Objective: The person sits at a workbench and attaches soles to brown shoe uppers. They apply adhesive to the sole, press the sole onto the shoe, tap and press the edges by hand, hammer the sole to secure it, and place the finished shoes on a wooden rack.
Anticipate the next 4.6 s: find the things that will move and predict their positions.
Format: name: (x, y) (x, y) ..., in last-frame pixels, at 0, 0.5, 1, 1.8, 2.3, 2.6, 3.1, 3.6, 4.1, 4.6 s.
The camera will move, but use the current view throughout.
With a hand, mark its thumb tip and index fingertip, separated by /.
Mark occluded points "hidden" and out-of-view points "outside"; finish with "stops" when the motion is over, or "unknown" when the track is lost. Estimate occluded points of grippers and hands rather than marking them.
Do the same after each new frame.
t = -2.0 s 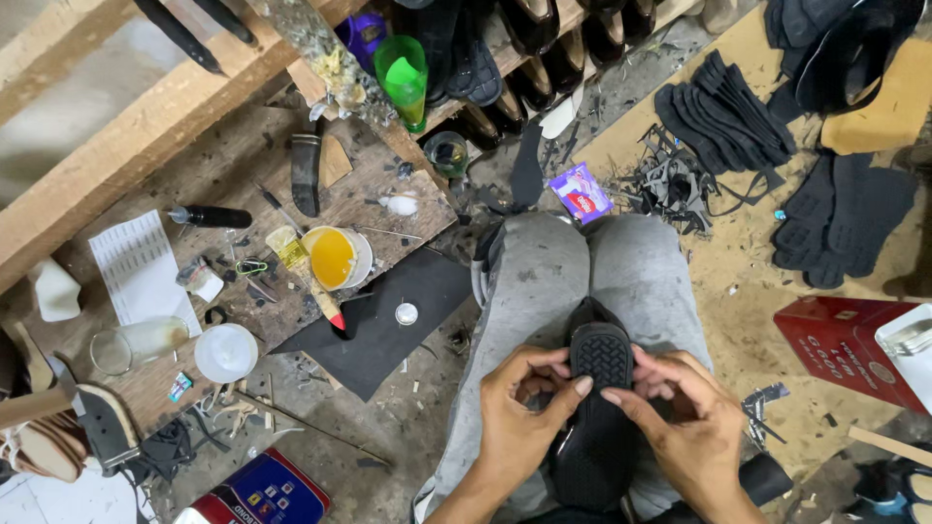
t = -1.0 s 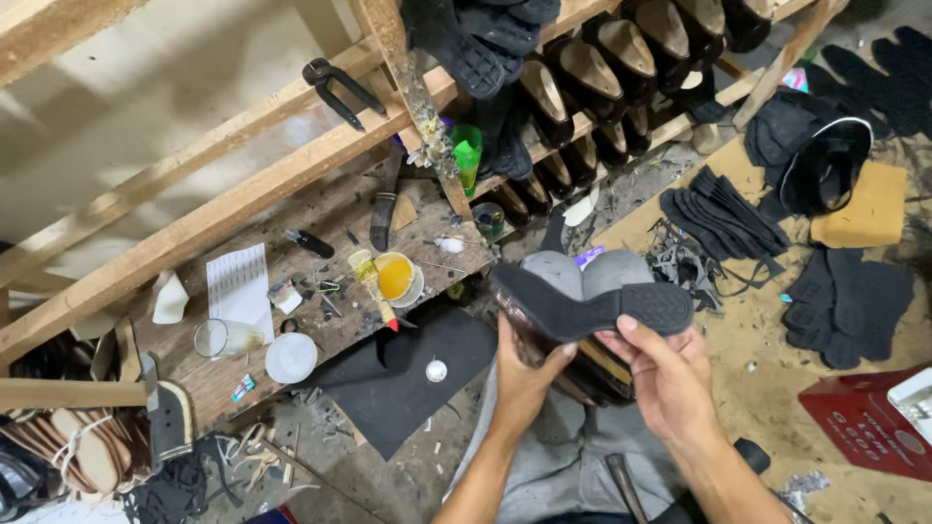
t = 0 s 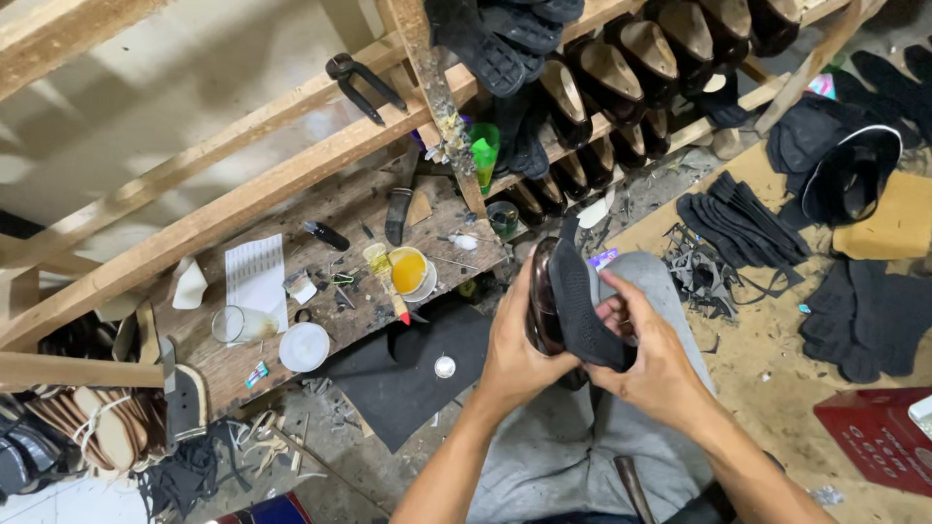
black rubber sole: (582, 303) (610, 322) (570, 327) (611, 422) (719, 357) (720, 368) (715, 377) (708, 394) (662, 343) (426, 408)
glossy brown shoe upper: (549, 309) (560, 300) (555, 296) (508, 293) (545, 303) (580, 319) (599, 350) (598, 373) (591, 357) (576, 353)
left hand: (587, 345)/(534, 247) (586, 329)/(550, 243) (588, 317)/(551, 248) (515, 271)/(481, 206) (564, 302)/(538, 231) (603, 329)/(581, 255) (619, 358)/(599, 280) (599, 318)/(611, 299) (579, 314)/(575, 278) (424, 390)/(419, 372)
right hand: (589, 368)/(603, 284) (621, 342)/(618, 301) (575, 328)/(601, 328) (596, 435)/(587, 408) (715, 296)/(678, 295) (708, 302)/(676, 308) (716, 314)/(682, 327) (697, 333)/(665, 341) (664, 280)/(632, 286) (455, 265)/(423, 248)

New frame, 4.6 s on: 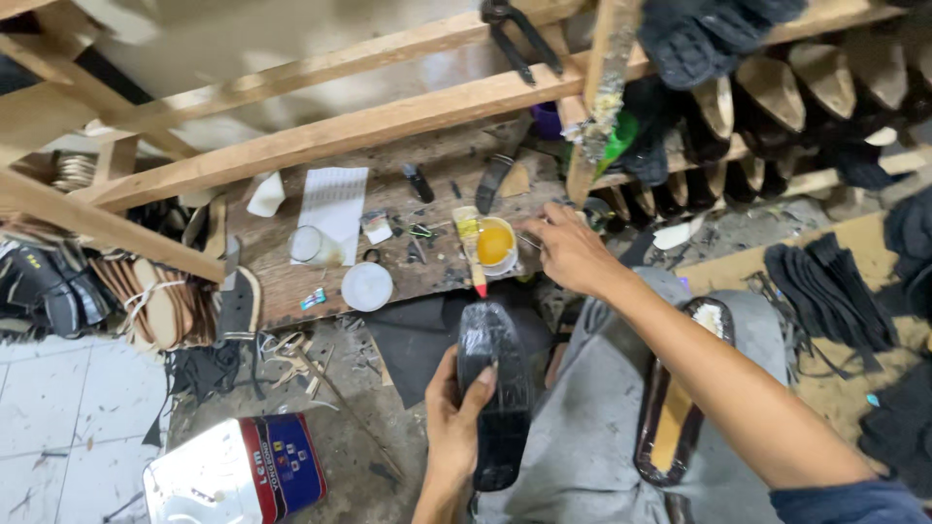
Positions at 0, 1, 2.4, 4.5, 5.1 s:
black rubber sole: (494, 390) (571, 351) (677, 363) hidden hidden
glossy brown shoe upper: (680, 393) (680, 393) (680, 393) (680, 393) (739, 363)
left hand: (496, 372)/(493, 351) (563, 353)/(549, 301) (679, 382)/(672, 316) (657, 317)/(641, 280) (753, 382)/(727, 303)
right hand: (547, 253)/(520, 226) (626, 326)/(606, 273) (709, 405)/(720, 324) unknown

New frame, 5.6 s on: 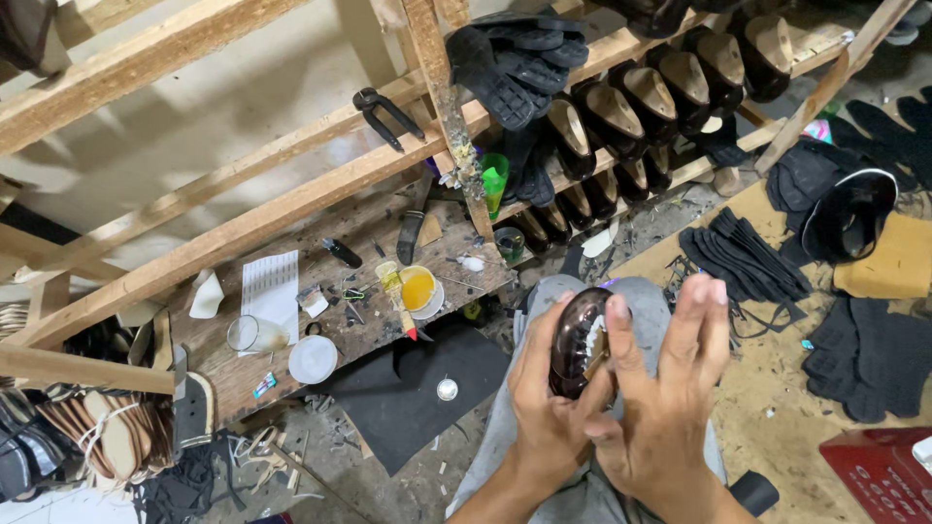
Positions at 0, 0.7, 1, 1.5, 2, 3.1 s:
glossy brown shoe upper: (582, 346) (581, 352) (577, 350) (578, 354) (579, 354) (576, 368)
left hand: (608, 358)/(565, 297) (606, 365)/(562, 304) (603, 365)/(559, 304) (606, 368)/(563, 307) (604, 370)/(565, 308) (591, 385)/(564, 326)
right hand: (598, 418)/(611, 306) (596, 402)/(596, 315) (585, 401)/(585, 332) (589, 395)/(585, 331) (598, 382)/(585, 336) (596, 378)/(589, 328)

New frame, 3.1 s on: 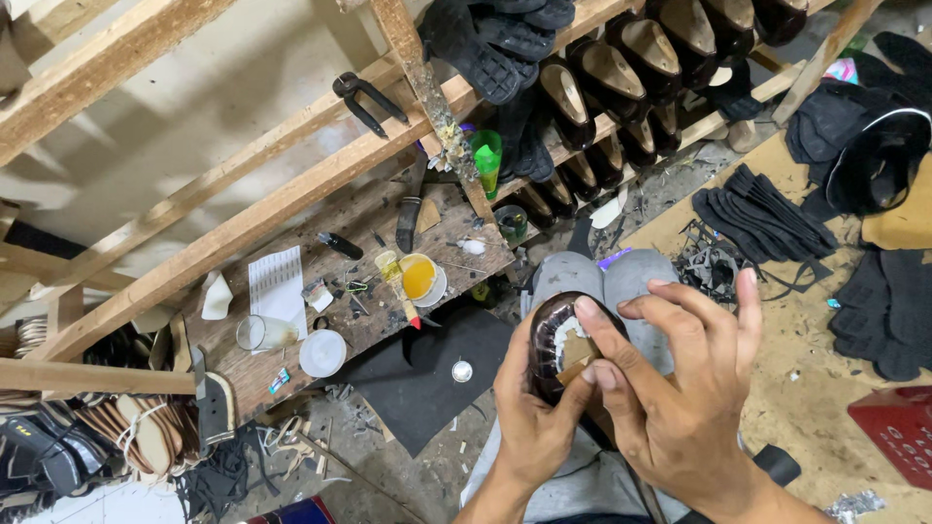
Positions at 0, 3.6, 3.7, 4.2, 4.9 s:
glossy brown shoe upper: (574, 352) (293, 152) stops
glossy brown shoe upper: hidden outside (158, 113) (611, 272) (621, 285)
cobbler's hammer with black handle: (760, 473) hidden hidden (715, 508) (765, 365)
left hand: (593, 366)/(561, 307) outside (185, 209)/(166, 208) (556, 298)/(545, 239) (592, 315)/(555, 269)
right hand: (595, 362)/(584, 310) (842, 321)/(867, 275) (831, 328)/(853, 277) (737, 504)/(692, 453) (669, 373)/(645, 344)

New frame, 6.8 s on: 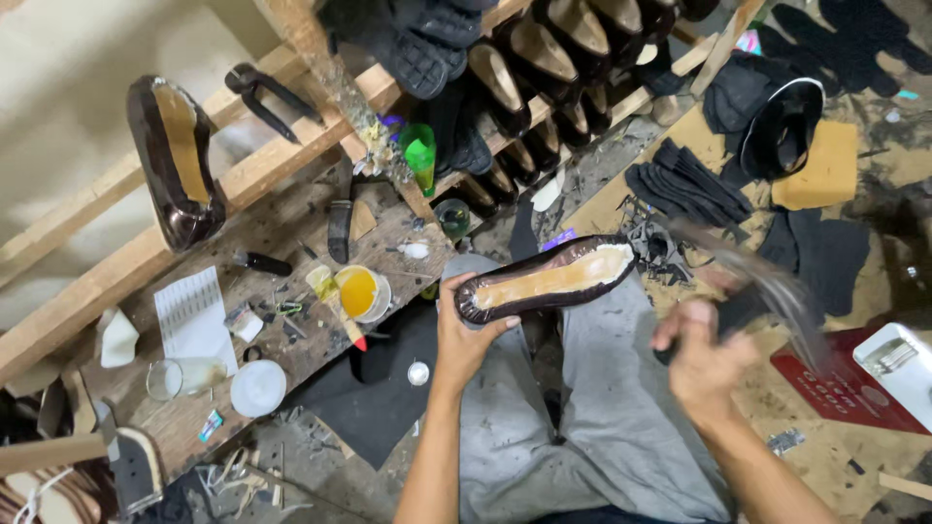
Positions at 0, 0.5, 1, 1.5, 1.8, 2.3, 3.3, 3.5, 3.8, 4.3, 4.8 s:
glossy brown shoe upper: (546, 278) (545, 273) (551, 269) (522, 282) (572, 298) (584, 187) (591, 221) (582, 219) (544, 166) (451, 279) (471, 302)
cobbler's hammer with black handle: (740, 303) (715, 312) (652, 313) (695, 476) (628, 488) stops
left hand: (518, 320)/(474, 276) (512, 309)/(471, 268) (515, 303)/(477, 265) (525, 326)/(465, 266) (571, 346)/(539, 241) (533, 229)/(515, 181) (558, 228)/(532, 205) (556, 225)/(525, 203) (490, 183)/(460, 175) (430, 255)/(406, 237) (479, 286)/(448, 261)
right hand: (666, 300)/(674, 291) (681, 327)/(694, 303) (642, 331)/(655, 304) (700, 410)/(702, 371) (607, 312)/(639, 215) (640, 148)/(608, 144) (649, 173)/(630, 185) (640, 160)/(622, 165) (628, 145)/(619, 95) (568, 223)/(552, 160) (375, 45)/outside

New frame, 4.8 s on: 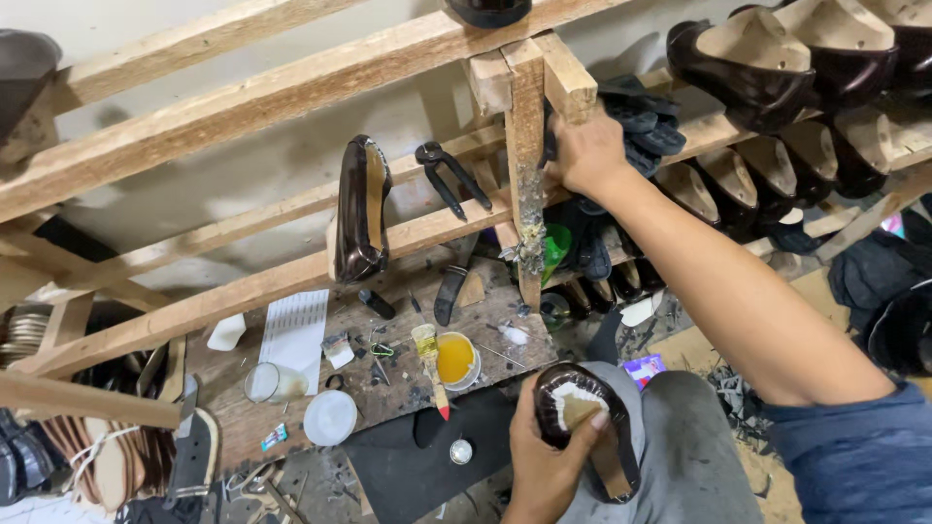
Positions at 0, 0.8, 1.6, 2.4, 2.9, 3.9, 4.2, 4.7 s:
glossy brown shoe upper: (587, 426) (582, 415) (599, 429) (620, 439) (635, 433) (622, 424) (622, 426) (622, 432)
black rubber sole: (568, 131) (698, 253) (794, 480) (732, 461) (656, 474) (645, 474) (645, 478) (645, 482)
left hand: (601, 414)/(571, 375) (589, 397)/(561, 354) (614, 411)/(588, 379) (622, 412)/(606, 356) (607, 422)/(636, 366) (644, 423)/(638, 380) (643, 422)/(640, 382) (638, 426)/(640, 388)
right hand: (548, 161)/(557, 123) (711, 275)/(707, 253) (786, 459)/(729, 390) (753, 467)/(738, 431) (664, 463)/(654, 442) (650, 459)/(638, 445) (650, 460)/(638, 449) (648, 462)/(637, 457)

